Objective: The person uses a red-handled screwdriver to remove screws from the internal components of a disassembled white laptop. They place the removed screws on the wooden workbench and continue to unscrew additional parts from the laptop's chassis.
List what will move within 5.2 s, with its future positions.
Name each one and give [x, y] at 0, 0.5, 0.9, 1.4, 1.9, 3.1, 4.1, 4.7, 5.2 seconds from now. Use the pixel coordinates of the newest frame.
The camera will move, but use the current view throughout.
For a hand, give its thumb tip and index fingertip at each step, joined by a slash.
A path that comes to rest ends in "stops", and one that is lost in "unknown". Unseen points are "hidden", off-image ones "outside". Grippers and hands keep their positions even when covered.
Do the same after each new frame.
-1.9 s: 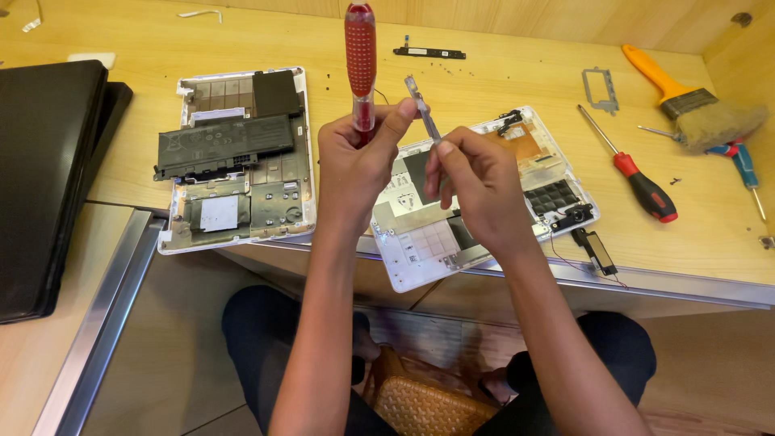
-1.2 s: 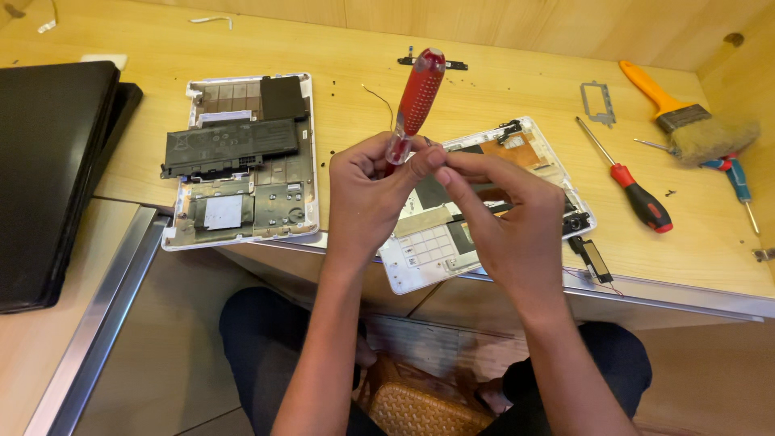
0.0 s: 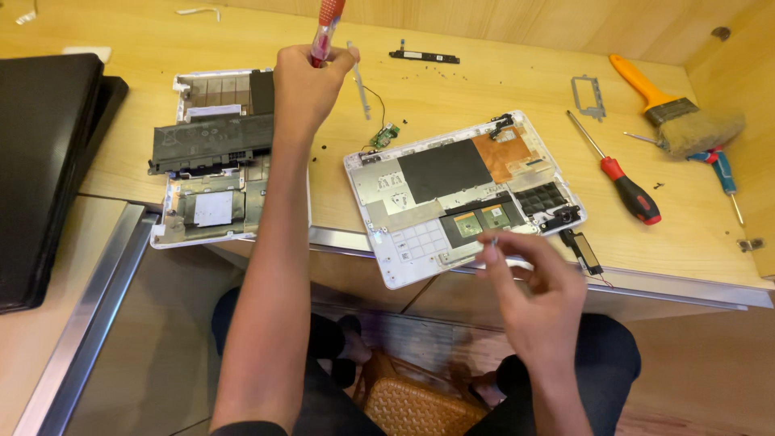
red translucent tester screwdriver: [325, 33] [324, 24] [314, 54] [449, 267] [456, 272] [495, 281] [523, 345] [722, 353] [719, 236]
thin gray metal strip: [360, 82] [344, 80] stops
tiny dark screw: [494, 241] [566, 371] [550, 338] [474, 335] [454, 335] hidden hidden hidden hidden
left hand: [353, 52]/[346, 75] [339, 40]/[330, 52] [343, 61]/[354, 73] [436, 273]/[472, 284] [442, 272]/[476, 287] [497, 287]/[505, 307] [531, 359]/[518, 350] [564, 287]/[570, 283] [533, 255]/[535, 241]
right hand: [487, 248]/[482, 238] [557, 375]/[558, 364] [542, 345]/[545, 335] [472, 344]/[471, 331] [451, 346]/[454, 334] [460, 346]/[480, 325] [533, 354]/[526, 331] [756, 351]/[743, 340] [749, 226]/[758, 226]

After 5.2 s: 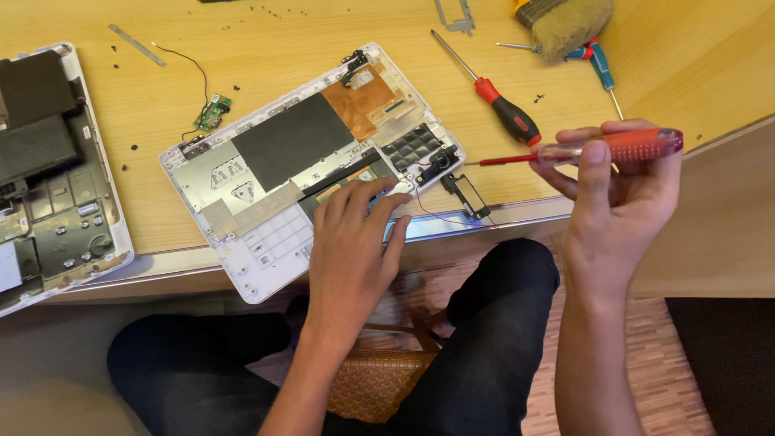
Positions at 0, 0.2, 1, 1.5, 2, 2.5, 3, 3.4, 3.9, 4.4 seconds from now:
red translucent tester screwdriver: [575, 153] [581, 148] [562, 144] [528, 120] [520, 114] [495, 79] [500, 59] [487, 55] [502, 79] [502, 58]
left hand: [404, 217]/[404, 200] [393, 213]/[404, 194] [362, 239]/[396, 206] [373, 232]/[395, 208] [373, 234]/[393, 210] [477, 42]/outside [503, 42]/[538, 33] [516, 52]/[491, 45] [503, 96]/[514, 87] [502, 106]/[472, 102]
right hand: [600, 137]/[611, 133] [616, 137]/[617, 138] [585, 123]/[593, 124] [540, 98]/[560, 100] [524, 90]/[552, 86] [482, 65]/[509, 66] [477, 76]/[482, 89] [501, 30]/outside [522, 27]/outside [489, 40]/[519, 67]

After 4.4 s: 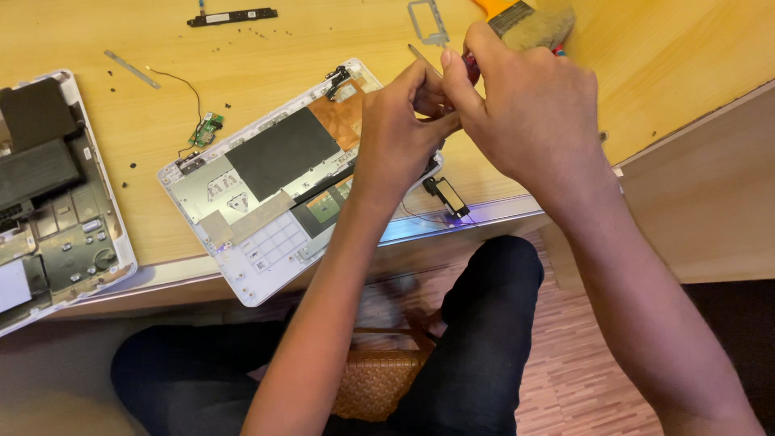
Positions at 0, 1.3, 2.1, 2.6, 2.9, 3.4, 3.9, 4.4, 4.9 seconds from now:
red translucent tester screwdriver: [467, 70] [459, 90] [571, 177] [536, 285] [520, 292] [574, 327] [453, 167] [534, 178] [417, 165]
left hand: [471, 112]/[443, 110] [483, 110]/[462, 104] [413, 192]/[395, 165] [406, 164]/[402, 171] [408, 162]/[407, 169] [391, 234]/[401, 218] [325, 260]/[333, 251] [329, 261]/[338, 250] [325, 264]/[339, 247]
right hand: [454, 55]/[484, 77] [463, 76]/[462, 50] [642, 177]/[636, 148] [585, 282]/[571, 271] [565, 286]/[552, 277] [597, 257]/[576, 245] [420, 173]/[417, 173] [405, 179]/[414, 174] [406, 181]/[404, 181]

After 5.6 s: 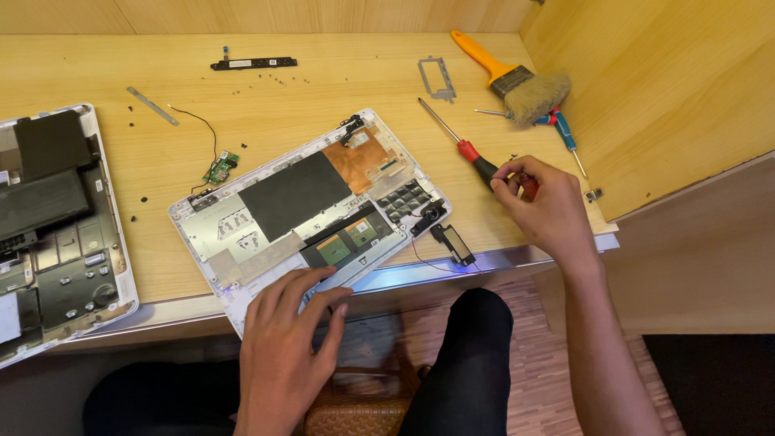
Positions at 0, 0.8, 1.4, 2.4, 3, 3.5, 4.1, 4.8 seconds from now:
red translucent tester screwdriver: [529, 189] [536, 208] [580, 276] [439, 256] [529, 323] [515, 320] [519, 184] [476, 154]
black and red screwdriver: [467, 150] [450, 151] stops
left hand: [341, 308]/[348, 297] [339, 306]/[347, 295] [318, 302]/[328, 289] [269, 330]/[201, 267] [484, 365]/[482, 353] [489, 336]/[487, 326] [391, 256]/[387, 237] [389, 239]/[390, 226]
right hand: [496, 183]/[496, 184] [445, 167]/[449, 169] [602, 218]/[575, 221] [398, 248]/[391, 221] [529, 291]/[519, 297] [535, 321]/[517, 289] [525, 182]/[539, 165] [466, 158]/[482, 145]

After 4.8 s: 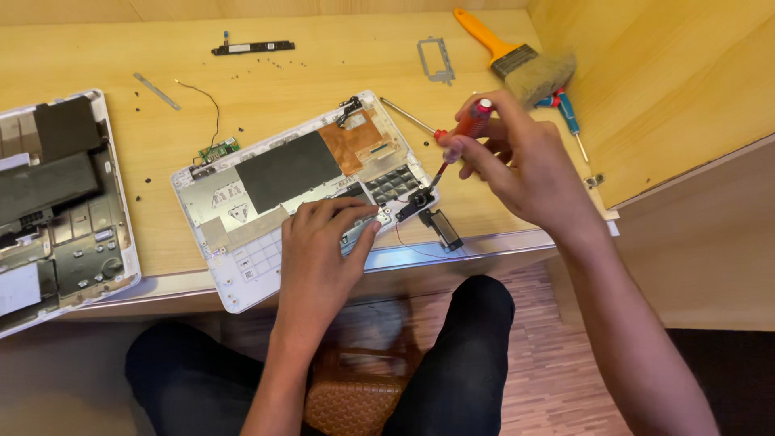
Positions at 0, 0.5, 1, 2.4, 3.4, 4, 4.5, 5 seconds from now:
red translucent tester screwdriver: [458, 140] [465, 113] [439, 144] [439, 119] [544, 117] [564, 201] [501, 149] [490, 155]
left hand: [376, 225]/[378, 212] [473, 126]/[491, 66] [450, 119]/[457, 116] [457, 151]/[449, 134] [419, 169]/[426, 147] [422, 211]/[426, 178] [423, 212]/[419, 190] [416, 217]/[418, 185]
right hand: [447, 145]/[464, 131] [451, 136]/[464, 138] [436, 149]/[443, 149] [447, 118]/[457, 88] [603, 79]/[570, 101] [620, 189]/[606, 178] [531, 130]/[524, 119] [515, 137]/[509, 127]

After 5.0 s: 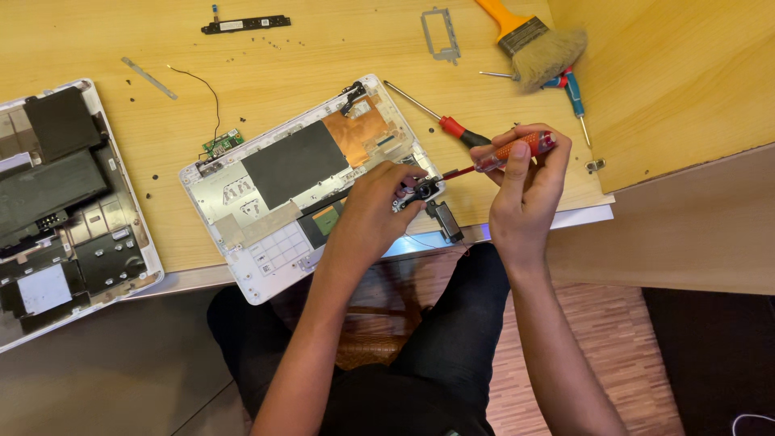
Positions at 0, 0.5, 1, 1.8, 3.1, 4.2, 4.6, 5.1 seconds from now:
red translucent tester screwdriver: [496, 159] [492, 143] [488, 110] [486, 110] [531, 149] [523, 157] [473, 140] [519, 209]
black and red screwdriver: [452, 126] [452, 126] [452, 126] [452, 126] [461, 118] [465, 113] stops
tiny dark screw: [431, 130] [431, 130] [431, 130] [431, 130] [431, 130] [431, 130] [431, 130] [473, 178]
left hand: [421, 208]/[423, 177] [422, 208]/[426, 183] [415, 213]/[420, 183] [421, 200]/[408, 163] [424, 116]/[431, 111] [428, 112]/[436, 102] [421, 104]/[428, 98] [454, 170]/[469, 153]
right hand: [522, 144]/[516, 130] [502, 126]/[505, 117] [506, 95]/[509, 83] [502, 93]/[509, 93] [577, 137]/[567, 125] [486, 143]/[494, 136] [453, 140]/[448, 129] [473, 186]/[472, 178]

